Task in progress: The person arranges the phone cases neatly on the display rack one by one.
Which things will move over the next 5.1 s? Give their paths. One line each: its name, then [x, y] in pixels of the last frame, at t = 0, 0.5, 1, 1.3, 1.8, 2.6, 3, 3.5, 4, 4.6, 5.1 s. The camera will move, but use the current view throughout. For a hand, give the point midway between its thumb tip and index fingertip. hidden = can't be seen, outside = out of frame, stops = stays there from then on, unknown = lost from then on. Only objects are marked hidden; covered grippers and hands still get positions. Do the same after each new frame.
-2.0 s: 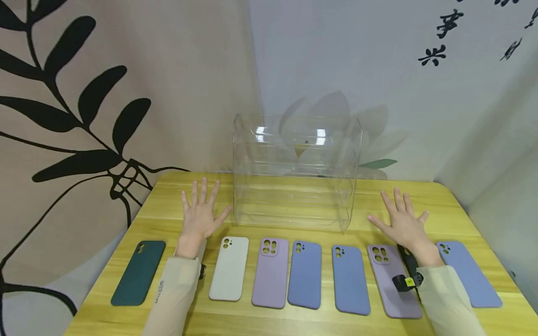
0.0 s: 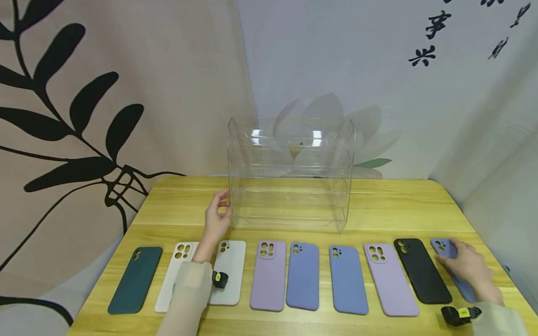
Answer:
periwinkle blue phone case: [461, 271] [461, 269] [457, 258] [450, 247] [436, 234] [407, 217] [386, 209] [354, 196] [318, 181] [281, 161] [257, 135]
right hand: [438, 245] [442, 245] [440, 234] [435, 223] [421, 211] [394, 194] [371, 187] [339, 176] [303, 161] [269, 138] [250, 114]

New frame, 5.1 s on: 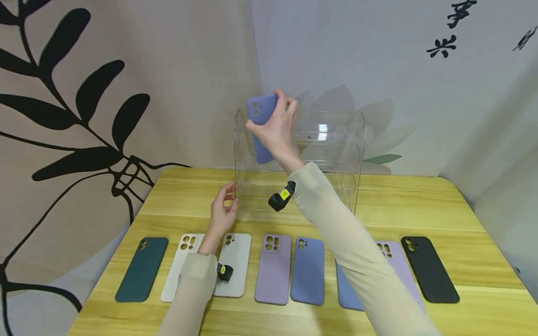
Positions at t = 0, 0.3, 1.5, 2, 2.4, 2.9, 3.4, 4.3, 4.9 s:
periwinkle blue phone case: [266, 129] [263, 124] [256, 138] stops
right hand: [258, 106] [257, 103] [250, 117] [250, 117] [251, 115] [264, 123] [288, 136] [344, 167] [380, 196]

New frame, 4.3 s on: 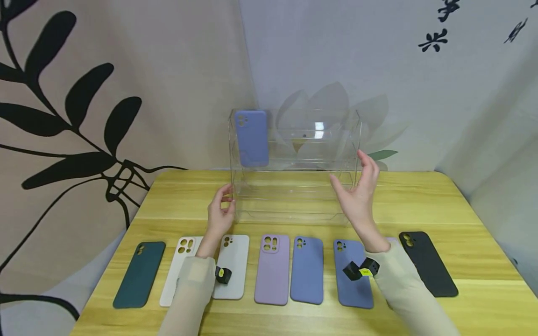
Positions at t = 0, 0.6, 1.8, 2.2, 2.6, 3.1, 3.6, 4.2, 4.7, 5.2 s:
black phone case: [429, 264] [429, 264] [429, 264] [429, 264] [428, 264] [426, 253] [419, 239] [405, 220] [387, 203] [362, 186]
right hand: [339, 164] [375, 192] [415, 236] [412, 238] [413, 238] [414, 229] [408, 215] [394, 197] [376, 181] [351, 165]

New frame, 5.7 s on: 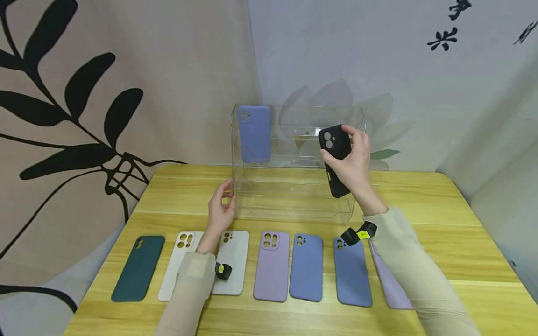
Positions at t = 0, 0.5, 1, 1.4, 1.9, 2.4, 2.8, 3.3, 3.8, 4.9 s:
black phone case: [339, 161] [313, 140] [300, 123] [298, 125] [294, 132] stops
right hand: [328, 140] [304, 116] [298, 99] [296, 102] [290, 110] [290, 112] [295, 112] [304, 125] [321, 149] [355, 198]

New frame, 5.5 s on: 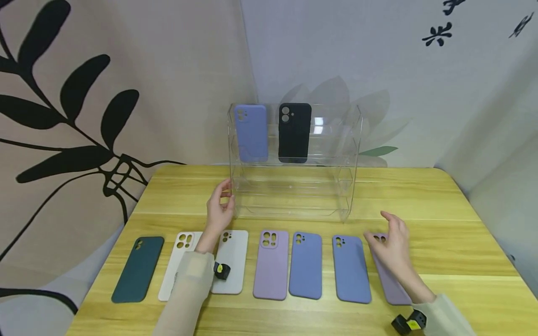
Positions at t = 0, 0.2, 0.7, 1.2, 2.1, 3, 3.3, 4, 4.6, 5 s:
lilac phone case: [393, 269] [393, 269] [393, 269] [392, 265] [382, 232] [361, 186] [354, 174] [340, 119] [337, 112] [335, 122]
right hand: [368, 223] [370, 231] [371, 238] [375, 239] [372, 208] [354, 164] [348, 151] [337, 92] [335, 88] [332, 101]

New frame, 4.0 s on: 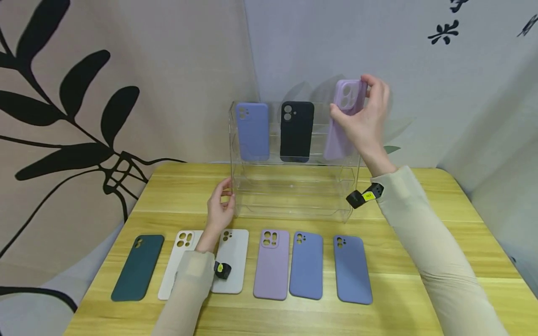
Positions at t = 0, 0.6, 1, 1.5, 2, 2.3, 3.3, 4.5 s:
lilac phone case: [345, 119] [341, 112] [339, 123] [337, 129] [336, 133] stops
right hand: [342, 91] [339, 87] [336, 100] [331, 107] [330, 110] [335, 112] [357, 146] [351, 208]

